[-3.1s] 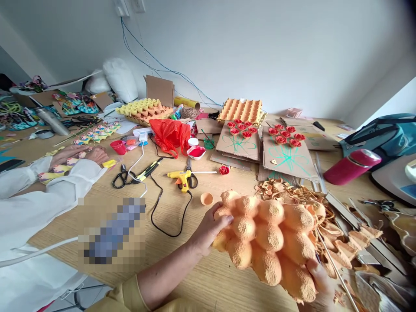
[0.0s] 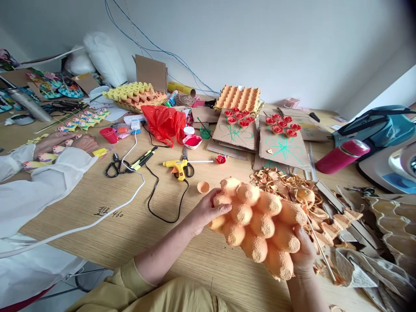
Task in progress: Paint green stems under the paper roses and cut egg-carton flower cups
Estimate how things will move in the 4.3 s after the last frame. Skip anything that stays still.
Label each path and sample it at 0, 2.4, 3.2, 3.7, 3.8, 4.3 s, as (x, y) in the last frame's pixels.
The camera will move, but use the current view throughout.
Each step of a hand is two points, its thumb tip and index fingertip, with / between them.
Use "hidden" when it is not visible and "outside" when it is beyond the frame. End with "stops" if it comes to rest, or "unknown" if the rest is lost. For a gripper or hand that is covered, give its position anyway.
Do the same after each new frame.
orange egg-carton section: (259, 224) (338, 205) (332, 205) stops
orange egg-carton cup: hidden (222, 230) (229, 219) (225, 213) stops
orange egg-carton cup: hidden (226, 210) (241, 212) (244, 212) (245, 212) (246, 216)
orange egg-carton cup: hidden (231, 193) (253, 208) (263, 211) (264, 211) (266, 212)
left hand: (231, 205)/(231, 194) (229, 208)/(238, 201) (244, 231)/(236, 198) (240, 221)/(235, 206) (238, 219)/(234, 209) (237, 223)/(236, 213)
right hand: (295, 223)/(280, 211) (381, 219)/(397, 219) (243, 212)/(250, 197) (249, 215)/(247, 203) (248, 216)/(247, 205) (257, 216)/(254, 204)

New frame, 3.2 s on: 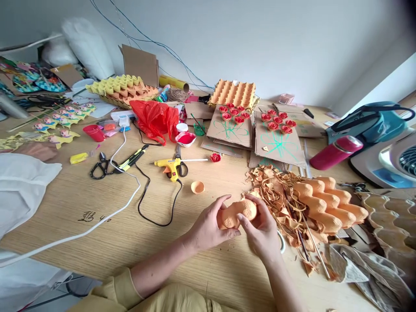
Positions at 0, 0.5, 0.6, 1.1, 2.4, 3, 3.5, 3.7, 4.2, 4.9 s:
orange egg-carton cup: (224, 220) (221, 214) (222, 213) (222, 214) (226, 192) (222, 191) stops
orange egg-carton cup: (237, 213) (240, 213) (241, 213) (242, 217) (245, 217) (231, 216) (230, 218) (229, 218) (221, 251) (228, 230)
orange egg-carton cup: (249, 209) (259, 211) (260, 211) (263, 213) (260, 202) (249, 216) (248, 222) (249, 224) (284, 221) (242, 227)
left hand: (240, 234)/(232, 198) (235, 223)/(230, 207) (234, 221)/(230, 210) (233, 226)/(231, 214) (233, 198)/(237, 188) (244, 226)/(239, 215) (239, 229)/(234, 218) (237, 232)/(234, 220) (231, 259)/(238, 247) (237, 231)/(241, 226)
right hand: (239, 214)/(245, 197) (245, 216)/(243, 203) (244, 217)/(243, 206) (253, 218)/(250, 204) (259, 210)/(256, 198) (254, 216)/(250, 201) (247, 217)/(245, 219) (249, 218)/(247, 219) (289, 215)/(278, 212) (238, 213)/(236, 214)

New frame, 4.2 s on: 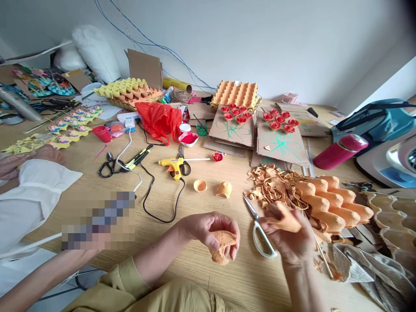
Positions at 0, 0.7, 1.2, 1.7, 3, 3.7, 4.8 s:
white-handled scissors: (259, 226) (259, 226) (255, 227) (265, 224) (288, 236) (276, 251) (270, 230)
orange egg-carton cup: (222, 245) (229, 227) (229, 221) (225, 207) (221, 210) stops
orange egg-carton cup: (285, 218) (244, 224) (247, 215) (247, 215) (247, 215) (247, 215) (250, 202)
left hand: (231, 251)/(238, 242) (238, 226)/(242, 223) (236, 216)/(236, 214) (232, 209)/(233, 205) (226, 208)/(228, 199) (203, 196)/(205, 180) (222, 215)/(228, 204)
right hand: (290, 212)/(279, 209) (240, 210)/(238, 211) (256, 205)/(254, 198) (264, 225)/(269, 220) (289, 242)/(295, 238) (277, 254)/(282, 253) (272, 241)/(283, 233)

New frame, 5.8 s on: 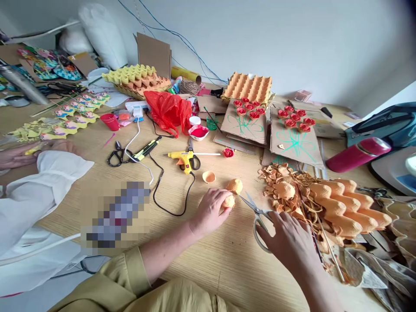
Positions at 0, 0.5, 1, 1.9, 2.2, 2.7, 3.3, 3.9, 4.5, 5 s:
white-handled scissors: (259, 214) (263, 204) (251, 230) (268, 195) (267, 200) (259, 203) (256, 208) (254, 209) (265, 201) (261, 201)
orange egg-carton cup: (228, 201) (232, 193) (229, 186) (237, 203) (242, 206) (244, 210) (232, 195) (231, 198) (236, 210) (242, 215)
left hand: (228, 208)/(234, 197) (233, 199)/(237, 191) (230, 191)/(229, 181) (231, 196)/(236, 193) (235, 202)/(242, 196) (241, 218)/(246, 202) (232, 204)/(233, 183) (230, 209)/(232, 194) (231, 202)/(241, 205) (235, 209)/(241, 203)
right hand: (259, 224)/(267, 219) (262, 210)/(271, 208) (256, 237)/(263, 246) (261, 200)/(258, 205) (255, 211)/(252, 204) (246, 215)/(251, 207) (249, 213)/(253, 216) (247, 213)/(247, 215) (253, 212)/(249, 200) (248, 212)/(251, 202)

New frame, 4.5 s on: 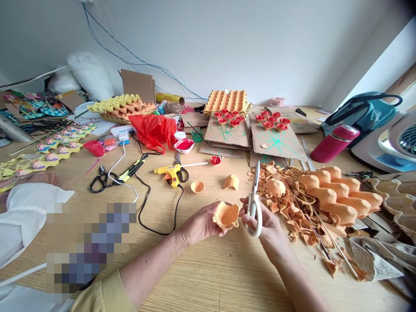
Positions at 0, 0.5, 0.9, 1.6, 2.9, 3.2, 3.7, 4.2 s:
white-handled scissors: (254, 201) (252, 202) (250, 203) (245, 212) (237, 217) stops
orange egg-carton cup: (226, 216) (234, 220) (233, 219) (220, 201) (220, 206) (219, 204) (221, 210) (218, 202)
left hand: (220, 207)/(232, 210) (224, 214)/(232, 208) (234, 232)/(232, 206) (221, 210)/(215, 193) (222, 216)/(216, 195) (220, 212)/(214, 194) (224, 220)/(221, 200) (217, 209)/(219, 195)
right hand: (242, 215)/(240, 204) (240, 216)/(242, 206) (242, 216)/(242, 207) (241, 222)/(245, 223) (237, 228)/(246, 232) (239, 227)/(248, 234) (236, 226)/(245, 231) (237, 223)/(248, 232)

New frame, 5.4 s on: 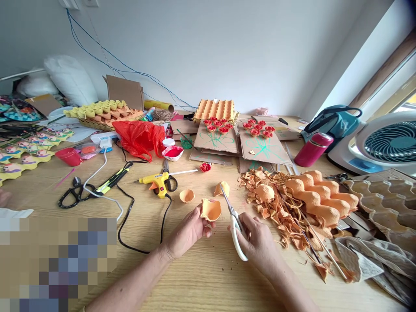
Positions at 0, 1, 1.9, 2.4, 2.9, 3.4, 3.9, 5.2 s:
left hand: (201, 210)/(214, 207) (211, 216)/(206, 198) (218, 228)/(206, 205) (215, 225)/(204, 204) (218, 229)/(206, 207) (216, 227)/(207, 207) (215, 226)/(207, 209) (217, 227)/(213, 210)
right hand: (233, 227)/(242, 236) (232, 231)/(240, 238) (228, 236)/(234, 231) (228, 239)/(232, 226) (228, 240)/(233, 229) (231, 237)/(240, 241) (230, 236)/(240, 241) (226, 233)/(237, 239)

